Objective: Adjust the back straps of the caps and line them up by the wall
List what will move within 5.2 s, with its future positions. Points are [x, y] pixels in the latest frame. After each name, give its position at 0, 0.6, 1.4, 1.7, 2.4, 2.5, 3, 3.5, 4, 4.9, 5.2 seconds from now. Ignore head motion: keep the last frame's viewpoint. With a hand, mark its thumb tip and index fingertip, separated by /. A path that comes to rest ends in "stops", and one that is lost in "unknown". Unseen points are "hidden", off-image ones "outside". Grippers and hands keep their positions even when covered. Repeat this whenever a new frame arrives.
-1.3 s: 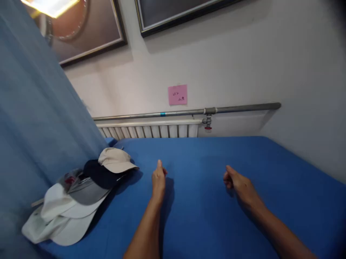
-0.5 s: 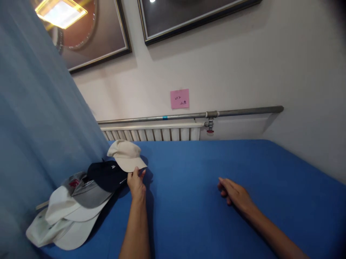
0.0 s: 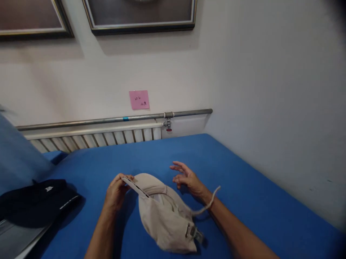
beige baseball cap: [164, 213] [154, 206] [164, 184] [164, 183] [161, 185] [161, 185] [161, 184] [157, 187] [158, 186] [163, 187] [164, 188]
left hand: [128, 179]/[126, 179] [127, 174]/[125, 168] [154, 191]/[156, 180] [149, 193]/[149, 193] [142, 182]/[143, 184] [144, 183]/[145, 186] [144, 183]/[145, 186] [146, 186]/[148, 186] [145, 188]/[147, 186] [148, 188]/[148, 187] [149, 188]/[149, 188]
right hand: [175, 179]/[172, 165] [172, 190]/[164, 184] [178, 175]/[175, 168] [180, 174]/[176, 167] [167, 220]/[161, 230] [164, 231]/[162, 242] [186, 210]/[175, 211] [167, 188]/[159, 185] [162, 184]/[160, 187] [161, 190]/[160, 191] [161, 191]/[161, 193]

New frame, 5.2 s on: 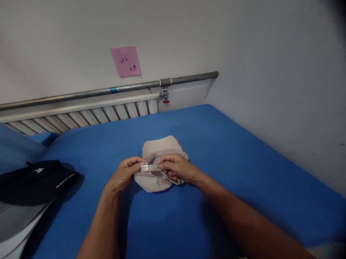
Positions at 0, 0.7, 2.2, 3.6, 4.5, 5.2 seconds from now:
left hand: [145, 164]/[145, 163] [147, 161]/[147, 164] [148, 162]/[148, 160] [151, 163]/[150, 161] [153, 167]/[152, 164] [155, 167]/[153, 164]
right hand: [158, 166]/[158, 168] [158, 165]/[158, 169] [156, 164]/[156, 165] [157, 167]/[156, 162] [163, 171]/[159, 164] [159, 168]/[160, 163]

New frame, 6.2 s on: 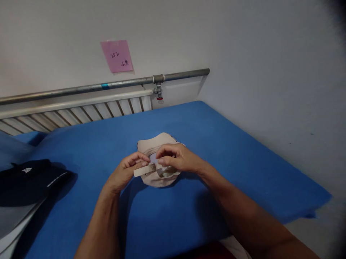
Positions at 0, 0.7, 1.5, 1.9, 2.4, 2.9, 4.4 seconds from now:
left hand: [147, 161]/[149, 161] [142, 163]/[148, 162] [155, 171]/[152, 173] [150, 168]/[150, 170] [147, 170]/[145, 172] [150, 168]/[150, 169] [151, 160]/[147, 157]
right hand: [159, 162]/[157, 162] [154, 167]/[155, 168] [154, 167]/[156, 171] [155, 164]/[157, 169] [157, 159]/[156, 159] [151, 164]/[145, 162] [156, 161]/[157, 163]

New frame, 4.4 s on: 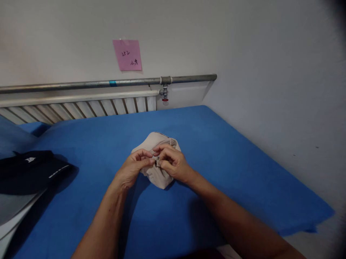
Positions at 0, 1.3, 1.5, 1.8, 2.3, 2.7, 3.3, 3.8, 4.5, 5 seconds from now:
left hand: [155, 160]/[151, 157] [156, 160]/[152, 156] [156, 160]/[154, 157] [157, 161]/[155, 156] [158, 160]/[154, 157] [157, 162]/[154, 157] [158, 166]/[154, 162] [155, 165]/[153, 159] [154, 163]/[152, 158] [156, 162]/[156, 162]

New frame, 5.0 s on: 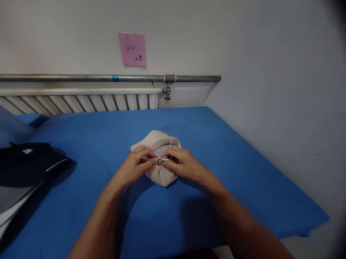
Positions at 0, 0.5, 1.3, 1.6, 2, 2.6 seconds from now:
beige baseball cap: [159, 155] [160, 156] [160, 156] [159, 156] [154, 162] [148, 180]
left hand: [157, 160]/[157, 161] [159, 176]/[165, 163] [160, 174]/[162, 160] [157, 169]/[156, 171] [155, 176]/[155, 174] [112, 183]/[122, 184]
right hand: [163, 162]/[161, 162] [164, 172]/[157, 169] [165, 165]/[160, 160] [167, 166]/[163, 159] [170, 167]/[163, 168] [180, 161]/[175, 155]

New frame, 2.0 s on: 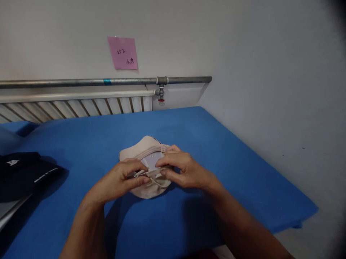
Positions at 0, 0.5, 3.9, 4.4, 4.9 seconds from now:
beige baseball cap: [148, 165] [141, 185] [131, 184] [137, 176] [139, 163]
left hand: [150, 180]/[150, 178] [102, 191]/[114, 191] unknown
right hand: [164, 170]/[158, 171] [174, 162]/[169, 157] [157, 163]/[156, 162] [160, 158]/[157, 156] [162, 152]/[159, 153]

